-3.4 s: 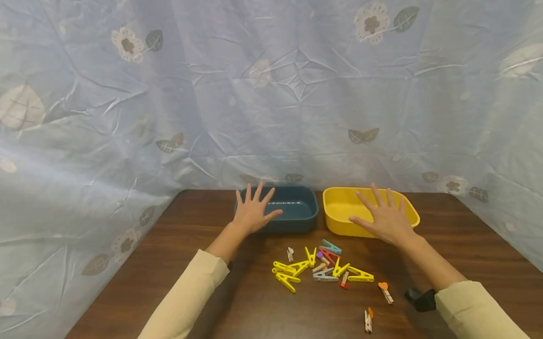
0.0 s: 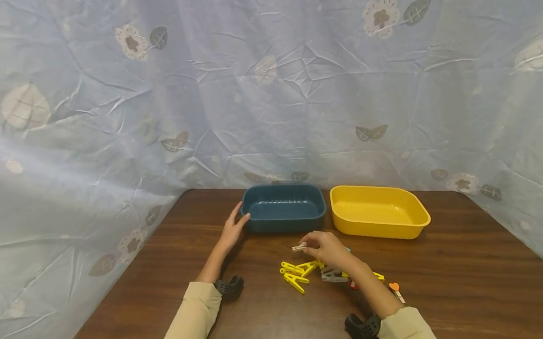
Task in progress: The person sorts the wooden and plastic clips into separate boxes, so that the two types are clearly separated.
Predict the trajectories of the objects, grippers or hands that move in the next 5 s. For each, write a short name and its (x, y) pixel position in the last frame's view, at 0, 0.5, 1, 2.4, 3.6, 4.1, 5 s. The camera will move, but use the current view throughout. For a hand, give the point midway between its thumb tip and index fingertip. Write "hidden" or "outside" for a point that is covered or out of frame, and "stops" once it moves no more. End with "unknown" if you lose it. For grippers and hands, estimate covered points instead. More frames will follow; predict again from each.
small wooden clip with white decoration: (299, 248) (299, 240) (300, 232) (299, 208) (301, 205) stops
right hand: (301, 247) (300, 240) (302, 232) (300, 209) (303, 207) stops

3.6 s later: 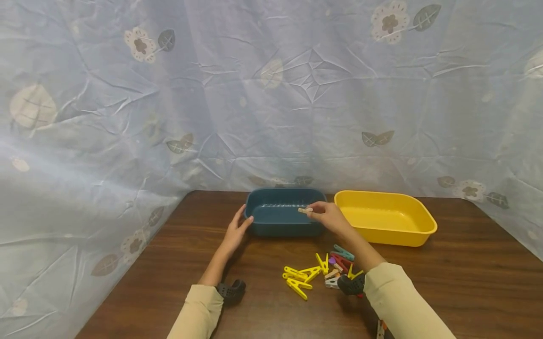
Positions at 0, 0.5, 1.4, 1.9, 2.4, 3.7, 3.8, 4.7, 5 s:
right hand: (306, 212) (307, 212) (307, 211) (306, 213) (308, 218) (332, 271) (332, 273) (331, 272) (331, 266)

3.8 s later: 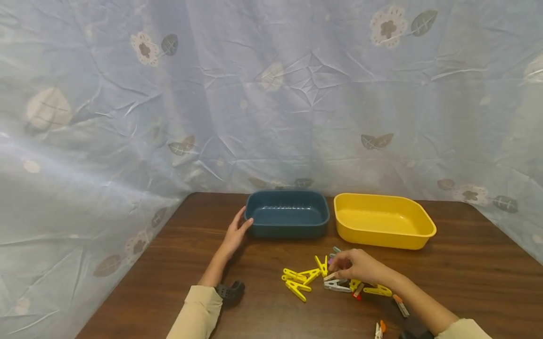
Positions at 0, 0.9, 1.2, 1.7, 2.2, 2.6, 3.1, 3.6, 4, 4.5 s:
small plain wooden clip: (330, 276) (329, 275) (328, 268) (321, 255) (315, 241) (313, 227) (314, 214) (306, 211) stops
right hand: (330, 273) (330, 272) (330, 266) (322, 253) (317, 238) (315, 226) (316, 213) (307, 210) stops

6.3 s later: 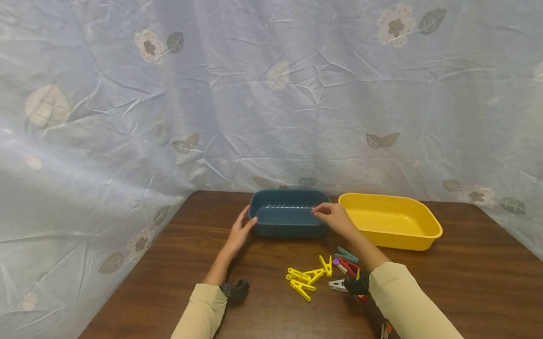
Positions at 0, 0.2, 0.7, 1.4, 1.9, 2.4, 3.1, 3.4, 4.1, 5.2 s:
wooden clip with purple decoration: (339, 266) (339, 266) (339, 266) (339, 266) (339, 266) (338, 267) (339, 263) (339, 263) (336, 250) (324, 213)
right hand: (312, 213) (314, 213) (327, 234) (337, 261) (337, 263) (337, 266) (338, 263) (338, 262) (335, 250) (323, 214)

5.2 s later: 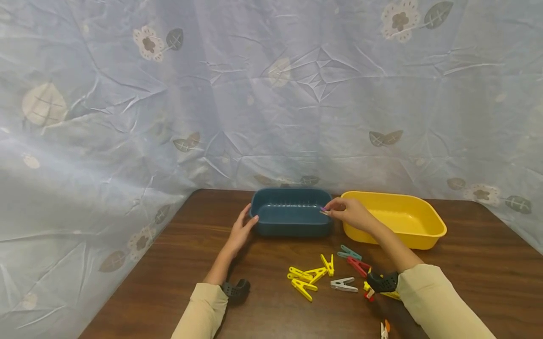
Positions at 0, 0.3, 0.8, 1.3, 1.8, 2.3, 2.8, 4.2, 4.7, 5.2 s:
wooden clip with purple decoration: (326, 212) (321, 208) (316, 207) (316, 206) (316, 205) (317, 205) (317, 205) (318, 222) stops
right hand: (325, 212) (319, 208) (315, 206) (316, 206) (317, 205) (318, 205) (317, 205) (324, 208) (362, 246) (404, 286)

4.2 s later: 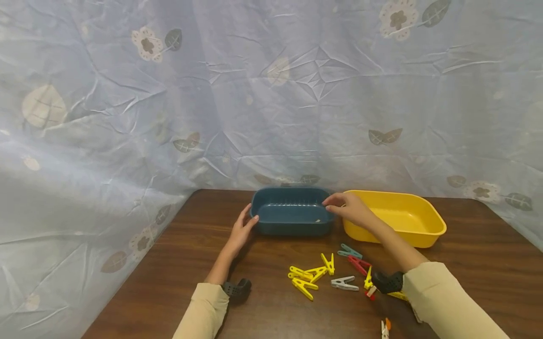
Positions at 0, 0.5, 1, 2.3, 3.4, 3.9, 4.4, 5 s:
wooden clip with orange decoration: hidden (416, 309) (416, 309) (415, 293) (417, 282) (412, 279) (396, 270) (366, 247)
right hand: (324, 206) (362, 244) (404, 284) (414, 290) (418, 280) (413, 277) (397, 268) (366, 248)

